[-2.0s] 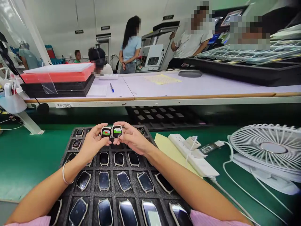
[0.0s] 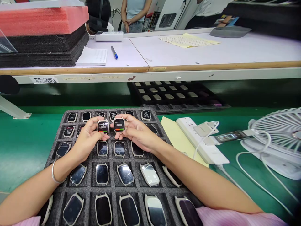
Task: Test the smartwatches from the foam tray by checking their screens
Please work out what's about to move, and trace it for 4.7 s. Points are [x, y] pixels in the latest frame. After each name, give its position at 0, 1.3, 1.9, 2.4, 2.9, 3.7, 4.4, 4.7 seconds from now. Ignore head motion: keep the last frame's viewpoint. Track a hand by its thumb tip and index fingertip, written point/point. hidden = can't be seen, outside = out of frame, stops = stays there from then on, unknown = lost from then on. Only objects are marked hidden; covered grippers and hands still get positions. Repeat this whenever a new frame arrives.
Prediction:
left hand: [106, 134]/[103, 120] [110, 131]/[108, 126] [111, 133]/[107, 124] [106, 125]/[107, 124] [109, 134]/[105, 123] [103, 124]/[105, 120] [108, 132]/[104, 116] [104, 135]/[103, 124]
right hand: [120, 133]/[116, 118] [117, 129]/[115, 124] [118, 131]/[115, 121] [119, 121]/[116, 122] [119, 121]/[116, 122] [120, 120]/[117, 121] [120, 133]/[117, 116] [116, 135]/[112, 124]

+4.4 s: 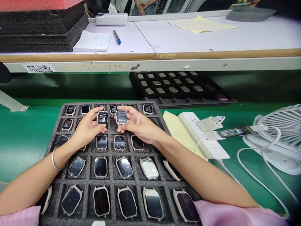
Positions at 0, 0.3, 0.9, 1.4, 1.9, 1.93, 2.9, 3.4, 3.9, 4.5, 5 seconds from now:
silver square smartwatch: [102, 117] [103, 124] [99, 125] [99, 125] hidden hidden hidden hidden hidden hidden hidden
silver square smartwatch: [121, 117] [117, 123] [117, 125] [116, 127] hidden hidden hidden hidden hidden hidden hidden
silver square smartwatch: hidden hidden [136, 125] [106, 104] [98, 120] [98, 121] [97, 123] stops
silver square smartwatch: [153, 124] [153, 124] [151, 125] [145, 115] [105, 125] [106, 124] [107, 124] stops
left hand: [107, 126]/[103, 109] [103, 129]/[103, 118] [139, 127]/[134, 124] [116, 98]/[111, 100] [104, 123]/[103, 115] [104, 124]/[103, 114] [104, 125]/[104, 116] [104, 125]/[103, 115] stops
right hand: [120, 126]/[117, 109] [116, 129]/[112, 118] [146, 121]/[152, 121] [136, 109]/[134, 107] [110, 127]/[105, 115] [110, 127]/[105, 115] [113, 129]/[105, 117] stops

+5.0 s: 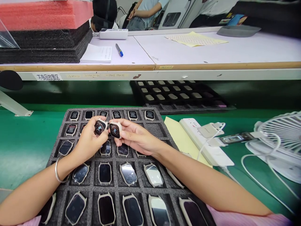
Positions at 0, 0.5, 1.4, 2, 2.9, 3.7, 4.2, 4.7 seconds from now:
silver square smartwatch: [100, 127] [101, 128] [107, 127] stops
silver square smartwatch: [115, 130] [115, 129] [120, 124] [121, 126] stops
left hand: [107, 131]/[106, 120] [109, 131]/[107, 121] [108, 123]/[107, 117] [110, 130]/[107, 122] [108, 124]/[108, 122] [109, 129]/[109, 122] stops
right hand: [120, 133]/[111, 123] [120, 133]/[112, 122] [120, 126]/[116, 116] [118, 128]/[117, 119] [120, 121]/[117, 121] [118, 132]/[117, 122] stops

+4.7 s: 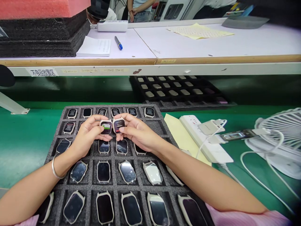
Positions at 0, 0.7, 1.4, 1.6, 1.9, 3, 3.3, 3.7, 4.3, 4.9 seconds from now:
silver square smartwatch: [106, 127] [106, 127] [127, 216] [88, 133] [93, 117] [104, 124] stops
silver square smartwatch: [119, 125] [119, 125] [116, 124] [126, 193] [148, 173] [119, 124] stops
right hand: [118, 130]/[115, 120] [116, 128]/[115, 120] [116, 135]/[112, 115] [141, 223]/[122, 207] [137, 161]/[129, 135] [120, 133]/[117, 116] stops

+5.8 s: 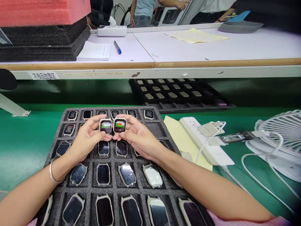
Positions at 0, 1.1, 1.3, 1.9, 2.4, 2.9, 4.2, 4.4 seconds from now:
silver square smartwatch: [106, 126] [103, 112] [102, 71] hidden hidden [101, 119] [104, 127] [105, 127]
silver square smartwatch: [120, 126] [119, 113] [124, 71] hidden hidden [117, 118] [117, 125] [118, 126]
left hand: [109, 132]/[106, 117] [103, 117]/[105, 101] [103, 85]/[102, 51] unknown
right hand: [118, 134]/[117, 118] [121, 104]/[116, 102] [129, 58]/[123, 54] unknown

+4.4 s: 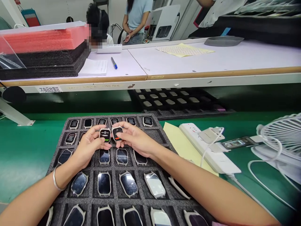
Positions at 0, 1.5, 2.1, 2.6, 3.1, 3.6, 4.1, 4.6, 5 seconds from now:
right hand: [115, 136]/[113, 127] [119, 139]/[115, 124] [118, 140]/[114, 126] [117, 138]/[115, 127] [116, 132]/[113, 128] [116, 136]/[113, 127] [116, 141]/[114, 126] [115, 135]/[115, 128] [117, 142]/[115, 127]

